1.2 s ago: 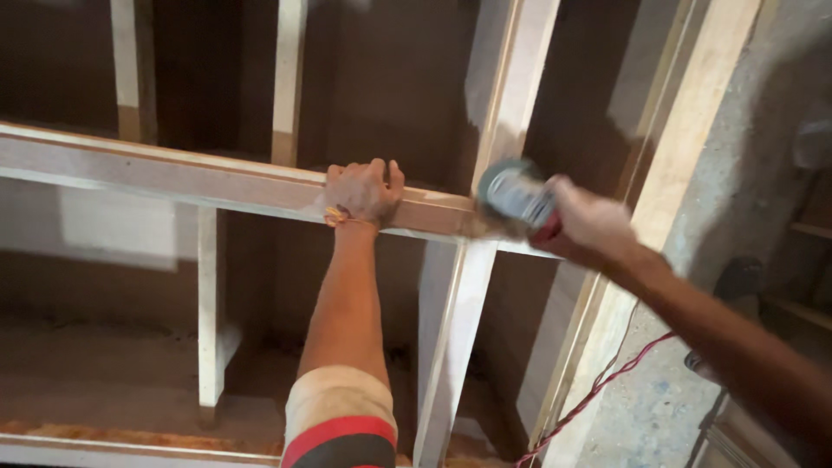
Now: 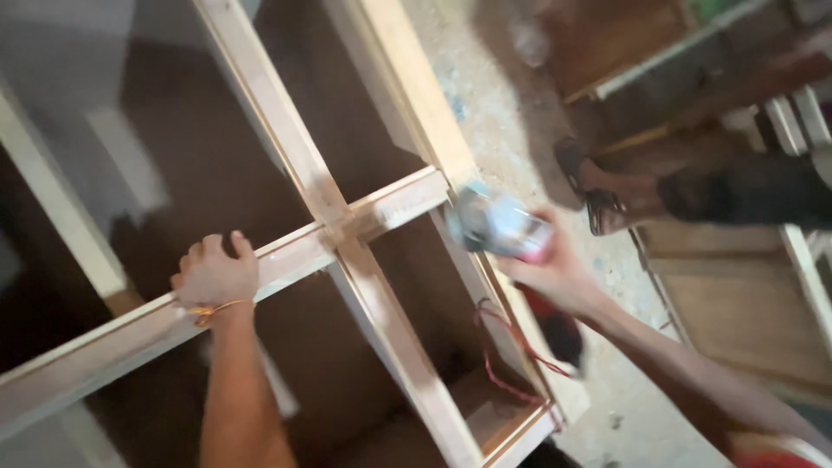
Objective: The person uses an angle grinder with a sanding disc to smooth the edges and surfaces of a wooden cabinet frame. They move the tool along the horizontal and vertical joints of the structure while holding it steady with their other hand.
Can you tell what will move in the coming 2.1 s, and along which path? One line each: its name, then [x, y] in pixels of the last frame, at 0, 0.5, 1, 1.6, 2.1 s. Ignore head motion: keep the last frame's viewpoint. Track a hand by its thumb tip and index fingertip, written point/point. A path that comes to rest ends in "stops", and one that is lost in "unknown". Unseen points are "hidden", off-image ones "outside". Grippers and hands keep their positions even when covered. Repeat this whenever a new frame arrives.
red and silver angle grinder with sanding disc: [517, 241] outside outside outside outside
left hand: [236, 238]/[220, 247] [306, 309]/[282, 288] outside outside outside
right hand: [502, 266]/[522, 221] outside outside outside outside

